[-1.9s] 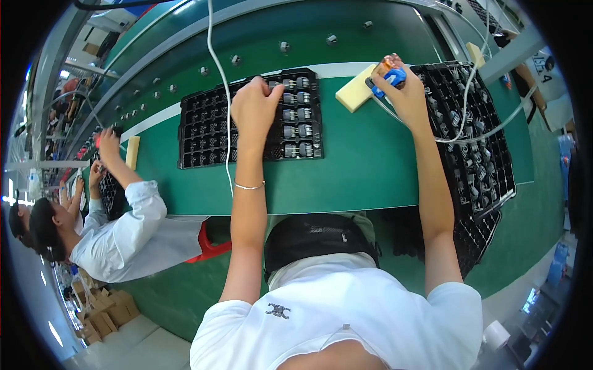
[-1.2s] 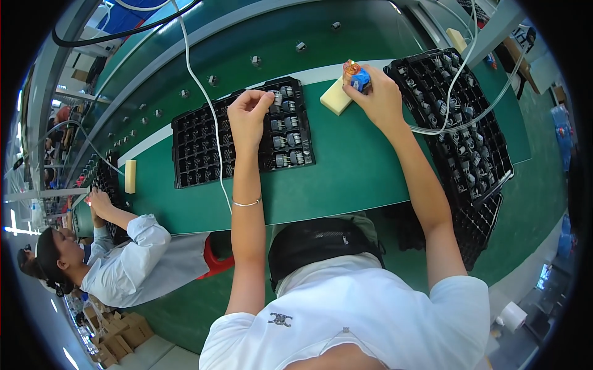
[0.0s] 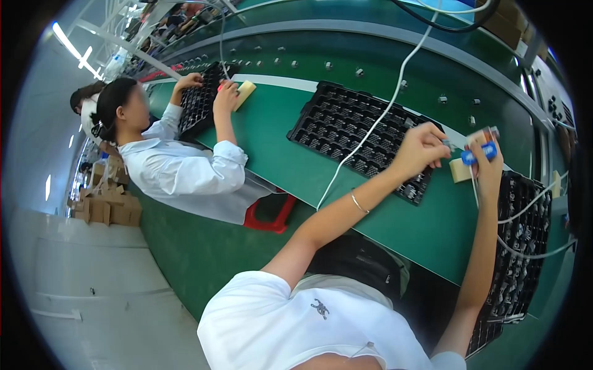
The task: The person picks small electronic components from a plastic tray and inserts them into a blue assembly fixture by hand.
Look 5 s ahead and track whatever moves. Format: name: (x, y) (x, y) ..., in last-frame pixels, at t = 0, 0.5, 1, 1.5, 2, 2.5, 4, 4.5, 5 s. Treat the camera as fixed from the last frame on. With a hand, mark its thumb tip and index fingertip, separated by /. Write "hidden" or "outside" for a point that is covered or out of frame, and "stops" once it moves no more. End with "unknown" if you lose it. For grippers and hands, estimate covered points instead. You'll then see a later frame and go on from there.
blue assembly fixture: (480, 148) (479, 168) (480, 164) (487, 174) (487, 173) (484, 167) (479, 123) (477, 174) (470, 170)
small gray electronic component: (448, 146) (460, 166) (458, 166) hidden hidden hidden hidden (476, 121) (476, 121)
small gray electronic component: hidden hidden hidden hidden hidden (421, 135) (439, 137) (459, 167) (453, 164)
left hand: (446, 150)/(444, 142) (461, 173)/(457, 163) (459, 172)/(454, 163) (457, 184)/(451, 159) (420, 129)/(402, 126) (422, 135)/(411, 134) (439, 139)/(436, 131) (455, 168)/(453, 160) (451, 167)/(448, 159)
right hand: (475, 139)/(476, 134) (478, 166)/(477, 159) (481, 163)/(478, 156) (485, 172)/(486, 160) (476, 173)/(488, 168) (475, 167)/(487, 162) (474, 119)/(475, 117) (482, 169)/(476, 160) (473, 165)/(463, 159)

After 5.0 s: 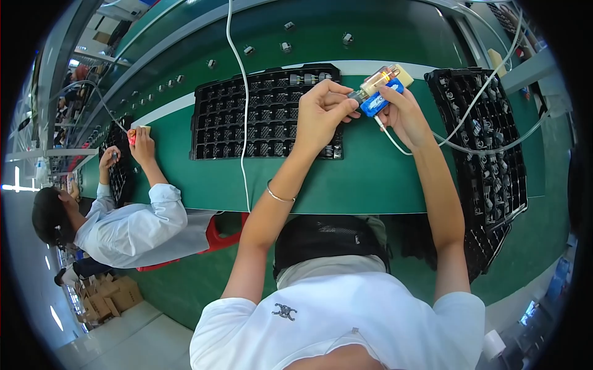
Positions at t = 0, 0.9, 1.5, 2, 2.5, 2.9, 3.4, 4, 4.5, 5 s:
blue assembly fixture: (381, 92) (399, 77) (399, 77) (400, 81) (398, 80) (399, 81) (400, 81) (381, 26) (382, 65) (381, 86)
small gray electronic component: (357, 97) hidden hidden hidden hidden hidden hidden hidden (331, 39) (331, 39)
small gray electronic component: hidden hidden (340, 85) (341, 86) (342, 88) (343, 88) (345, 88) (336, 78) (349, 79) (356, 90)
left hand: (356, 101)/(350, 95) (298, 73)/(282, 78) (333, 79)/(334, 87) unknown
right hand: (381, 86)/(368, 85) (388, 82)/(398, 69) (388, 82)/(399, 71) (389, 86)/(399, 74) (389, 86)/(399, 75) (389, 88)/(400, 75) (393, 88)/(401, 77) (370, 28)/(376, 16) (376, 59)/(369, 51) (374, 81)/(367, 76)

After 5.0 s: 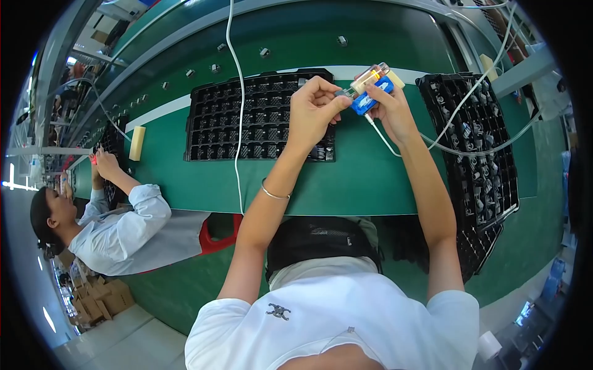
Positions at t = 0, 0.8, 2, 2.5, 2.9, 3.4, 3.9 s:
blue assembly fixture: (372, 91) (397, 84) stops
left hand: (349, 100)/(338, 94) (303, 79)/(284, 83) (318, 80)/(320, 86) stops
right hand: (365, 86)/(358, 80) (385, 85)/(395, 72) (385, 89)/(395, 79) stops

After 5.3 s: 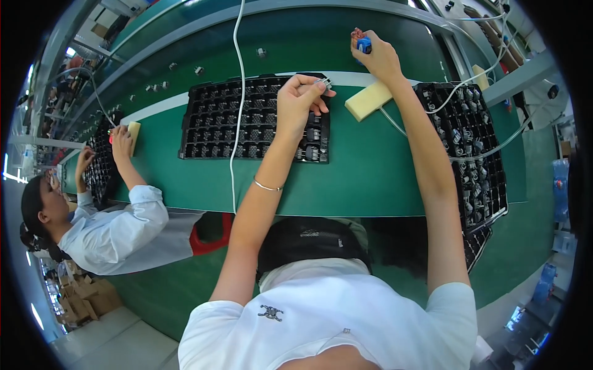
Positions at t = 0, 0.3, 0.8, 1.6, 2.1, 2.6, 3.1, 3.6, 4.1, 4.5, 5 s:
blue assembly fixture: (362, 43) (367, 91) (370, 107) (386, 91) (385, 91) (386, 93) (390, 92) (386, 92) (387, 91) (380, 59) (360, 46)
small gray electronic component: (325, 84) (343, 94) (353, 106) hidden hidden hidden hidden hidden hidden hidden hidden
small gray electronic component: hidden hidden hidden hidden (314, 96) (320, 87) (320, 88) (320, 89) (320, 88) (319, 88) (325, 84)
left hand: (323, 82)/(321, 84) (342, 97)/(338, 92) (355, 115)/(342, 108) (316, 101)/(301, 104) (312, 97)/(303, 98) (312, 84)/(315, 82) (313, 84)/(323, 79) (313, 85)/(324, 81) (312, 84)/(325, 80) (312, 83)/(319, 85) (325, 89)/(317, 85)
right hand: (355, 47)/(364, 39) (359, 86)/(359, 85) (368, 103)/(360, 99) (376, 97)/(386, 86) (375, 98)/(387, 87) (377, 99)/(388, 88) (380, 97)/(392, 88) (378, 100)/(388, 87) (378, 98)/(389, 85) (368, 65)/(378, 54) (349, 52)/(357, 43)

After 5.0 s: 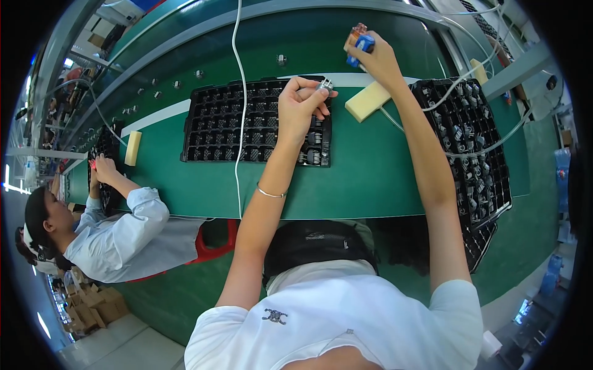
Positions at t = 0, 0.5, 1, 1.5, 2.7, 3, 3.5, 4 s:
blue assembly fixture: (359, 46) (371, 97) (404, 91) (393, 91) (391, 92) (390, 93) (382, 79) (357, 38)
small gray electronic component: (326, 86) (351, 104) hidden hidden hidden hidden hidden hidden
left hand: (326, 91)/(318, 87) (355, 111)/(343, 102) (318, 99)/(304, 103) (317, 86)/(301, 90) (319, 83)/(331, 81) (316, 83)/(329, 82) (312, 81)/(321, 87) (326, 83)/(331, 77)
right hand: (349, 53)/(356, 43) (364, 95)/(359, 87) (393, 92)/(400, 83) (382, 97)/(395, 89) (380, 99)/(393, 87) (380, 99)/(393, 89) (370, 81)/(379, 72) (351, 46)/(361, 38)

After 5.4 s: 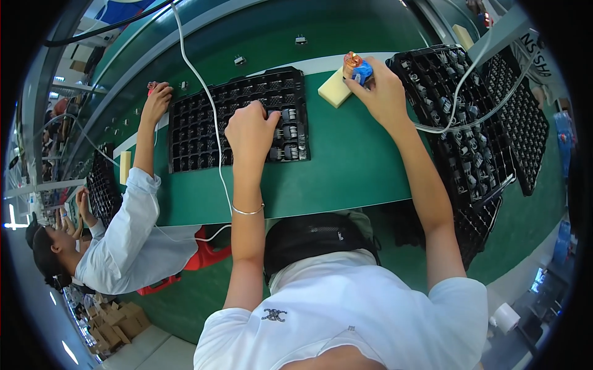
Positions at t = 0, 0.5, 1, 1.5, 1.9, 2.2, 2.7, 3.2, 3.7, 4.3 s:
blue assembly fixture: (359, 69) (358, 70) (353, 53) (331, 19) (342, 71) (344, 85) (360, 70) (357, 71) (359, 65) (348, 17)
small gray electronic component: hidden (293, 90) (293, 81) (292, 75) (316, 80) (323, 94) hidden hidden hidden hidden
small gray electronic component: hidden hidden hidden hidden hidden hidden hidden hidden (308, 88) (290, 79)
left hand: (277, 115)/(263, 121) (288, 89)/(283, 92) (285, 72)/(297, 77) (284, 74)/(289, 69) (315, 86)/(309, 79) (326, 103)/(317, 94) (293, 110)/(276, 118) (288, 111)/(280, 113) (298, 83)/(298, 85) (282, 74)/(298, 76)
right hand: (350, 80)/(361, 66) (349, 80)/(360, 66) (342, 59)/(352, 47) (326, 30)/(337, 21) (330, 69)/(329, 66) (336, 85)/(331, 78) (348, 79)/(361, 66) (345, 80)/(358, 66) (347, 70)/(357, 57) (340, 25)/(352, 16)

